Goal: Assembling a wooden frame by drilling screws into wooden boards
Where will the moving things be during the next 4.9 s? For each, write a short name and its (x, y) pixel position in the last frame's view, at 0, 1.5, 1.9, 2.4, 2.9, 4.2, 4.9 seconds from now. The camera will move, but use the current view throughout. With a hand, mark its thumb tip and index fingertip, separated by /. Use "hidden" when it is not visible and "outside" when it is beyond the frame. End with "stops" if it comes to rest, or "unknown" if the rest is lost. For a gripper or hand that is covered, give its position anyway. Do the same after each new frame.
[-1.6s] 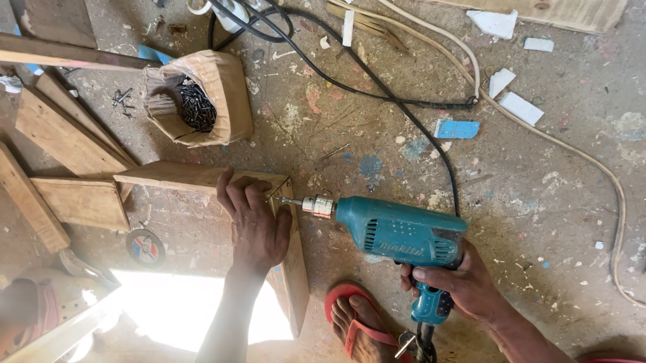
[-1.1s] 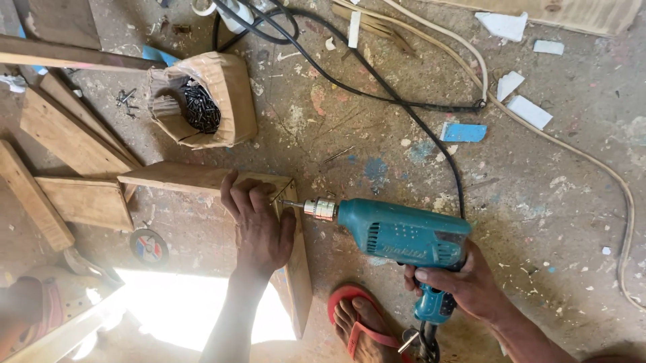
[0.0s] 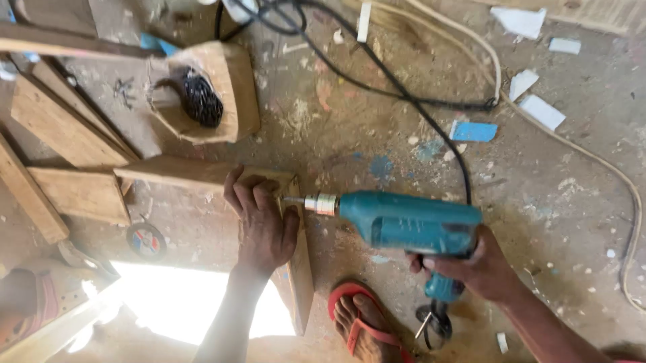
teal electric drill: (416, 226) (514, 194) (544, 179) stops
L-shaped joined wooden boards: (271, 194) (276, 201) (306, 279) (434, 361) outside (363, 280) (317, 136)
left hand: (290, 209)/(279, 183) (303, 234)/(305, 207) (313, 318)/(321, 322) outside outside (344, 237)/(337, 218) (151, 249)/(139, 253)
right hand: (431, 270)/(421, 235) (539, 238)/(537, 225) (495, 305)/(467, 250) outside/(486, 339) outside outside/(406, 272) (376, 216)/(375, 180)

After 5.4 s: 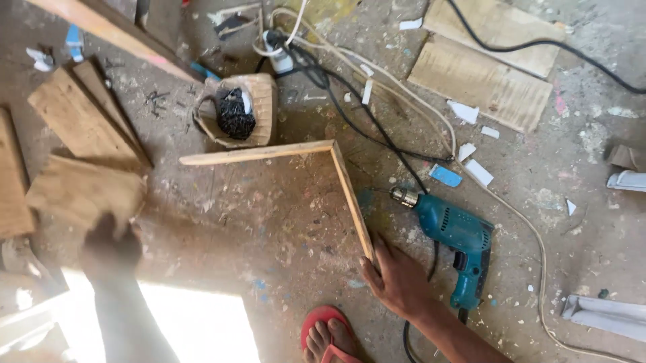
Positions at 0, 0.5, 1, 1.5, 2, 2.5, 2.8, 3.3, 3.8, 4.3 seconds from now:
L-shaped joined wooden boards: (325, 153) (311, 136) (297, 122) stops
short mitred wooden board: (86, 192) (319, 308) (435, 310) (421, 307) (407, 277) (413, 284) (403, 284) (411, 288) (377, 272) (367, 267)
wooden board with screw holes: (83, 119) (83, 119) (83, 119) (83, 119) (72, 120) (111, 153) (84, 182) (223, 253) (297, 264) (279, 268)
left hand: (121, 222)/(119, 218) (294, 354)/(288, 334) outside/(407, 316) (227, 262)/(243, 246) (131, 159)/(60, 163) (119, 199)/(101, 210) (128, 187)/(58, 211) (222, 268)/(216, 246) (273, 270)/(288, 251) (327, 239)/(330, 214)
right hand: (365, 263)/(373, 230) (382, 215)/(386, 206) (401, 292)/(434, 236) (408, 290)/(417, 252) (405, 293)/(411, 257) (400, 285)/(408, 255) (403, 317)/(407, 281) (410, 317)/(408, 273) (379, 295)/(367, 252) (369, 291)/(359, 251)

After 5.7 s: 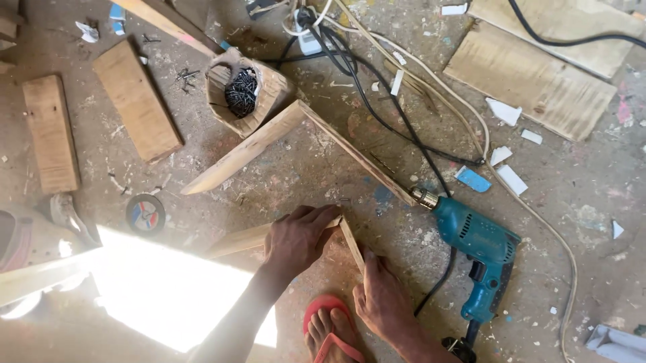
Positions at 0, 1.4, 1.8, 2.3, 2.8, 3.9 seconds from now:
short mitred wooden board: (360, 264) (388, 295) (385, 277) (368, 258) (379, 270) (376, 264)
left hand: (337, 228)/(337, 206) (330, 231)/(339, 210) (336, 228)/(343, 207) (337, 222)/(342, 203) (322, 232)/(343, 210) (330, 240)/(350, 207)
right hand: (362, 285)/(367, 252) (379, 324)/(390, 280) (385, 285)/(394, 258) (369, 273)/(373, 241) (372, 273)/(377, 246) (372, 276)/(383, 249)

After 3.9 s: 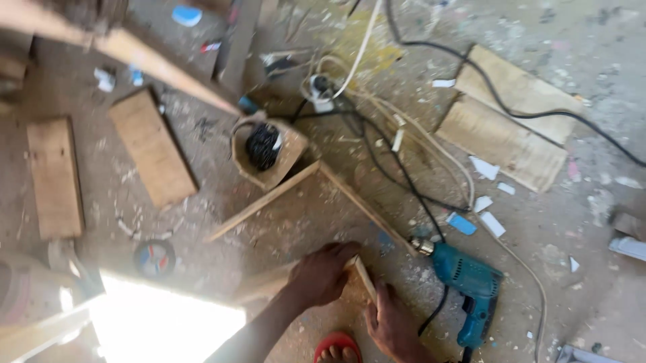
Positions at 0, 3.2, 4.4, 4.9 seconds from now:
L-shaped joined wooden boards: (318, 168) outside outside outside
wooden board with screw holes: (288, 277) (217, 272) (217, 272) (193, 280)
smooth brown wooden board: (152, 148) (152, 148) (161, 154) (236, 269)
left hand: (341, 275)/(358, 246) (21, 203)/(23, 206) (169, 158)/(145, 157) (236, 281)/(229, 254)

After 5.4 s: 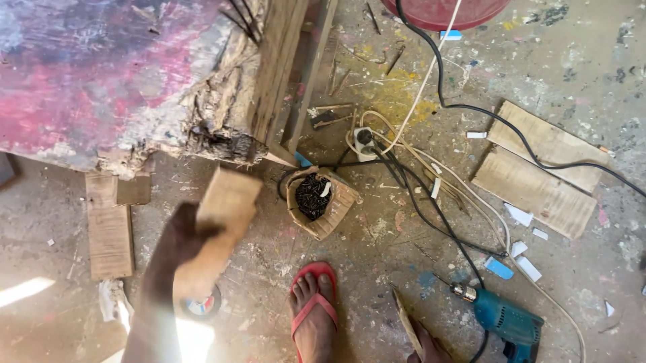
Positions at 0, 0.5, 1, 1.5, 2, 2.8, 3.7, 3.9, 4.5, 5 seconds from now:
short mitred wooden board: (407, 316) (408, 304) (383, 275) (375, 276) (378, 287) (377, 287) (372, 281) (371, 278) (372, 287) (381, 294)
wooden board with screw holes: (209, 247) (210, 181) stops
smooth brown wooden board: (220, 224) (274, 289) (306, 261) (295, 271) (293, 276) (291, 265) (297, 261) (297, 256) (292, 257) (288, 267)
left hand: (219, 229)/(215, 215) (269, 296)/(278, 273) (312, 270)/(320, 248) (342, 253)/(351, 235) (335, 258)/(355, 238) (341, 256)/(354, 241) (348, 250)/(349, 235) (348, 246)/(350, 233) (346, 255)/(353, 236) (342, 261)/(356, 244)

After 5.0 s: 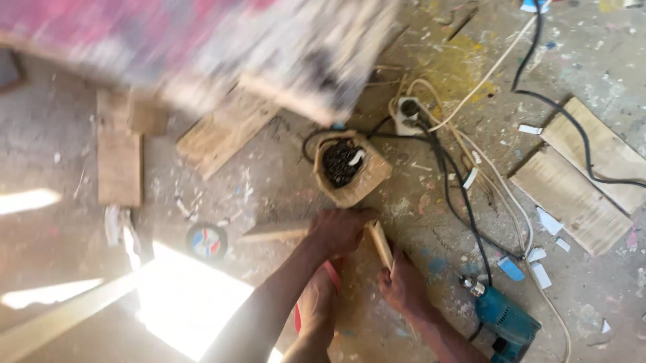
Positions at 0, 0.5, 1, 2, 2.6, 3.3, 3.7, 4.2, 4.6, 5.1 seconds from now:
short mitred wooden board: (389, 267) (388, 275) (385, 271) (379, 249) (383, 249) (392, 258) (392, 259) (393, 257) (391, 255) (381, 249)
smooth brown wooden board: (303, 231) (301, 230) (297, 230) (307, 225) (322, 226) (328, 225) (329, 224) (325, 224) (323, 227) (319, 224)
left hand: (357, 231)/(373, 217) (353, 231)/(372, 216) (353, 229)/(369, 216) (360, 229)/(377, 203) (368, 228)/(384, 202) (362, 220)/(383, 202) (363, 216)/(381, 201) (361, 216)/(379, 200) (364, 221)/(376, 200) (363, 230)/(376, 201)
right hand: (387, 273)/(390, 245) (382, 272)/(386, 240) (381, 270)/(384, 238) (378, 269)/(386, 237) (381, 260)/(389, 229) (382, 257)/(391, 227) (373, 253)/(394, 227) (374, 253)/(393, 226) (379, 256)/(394, 224) (378, 262)/(385, 229)

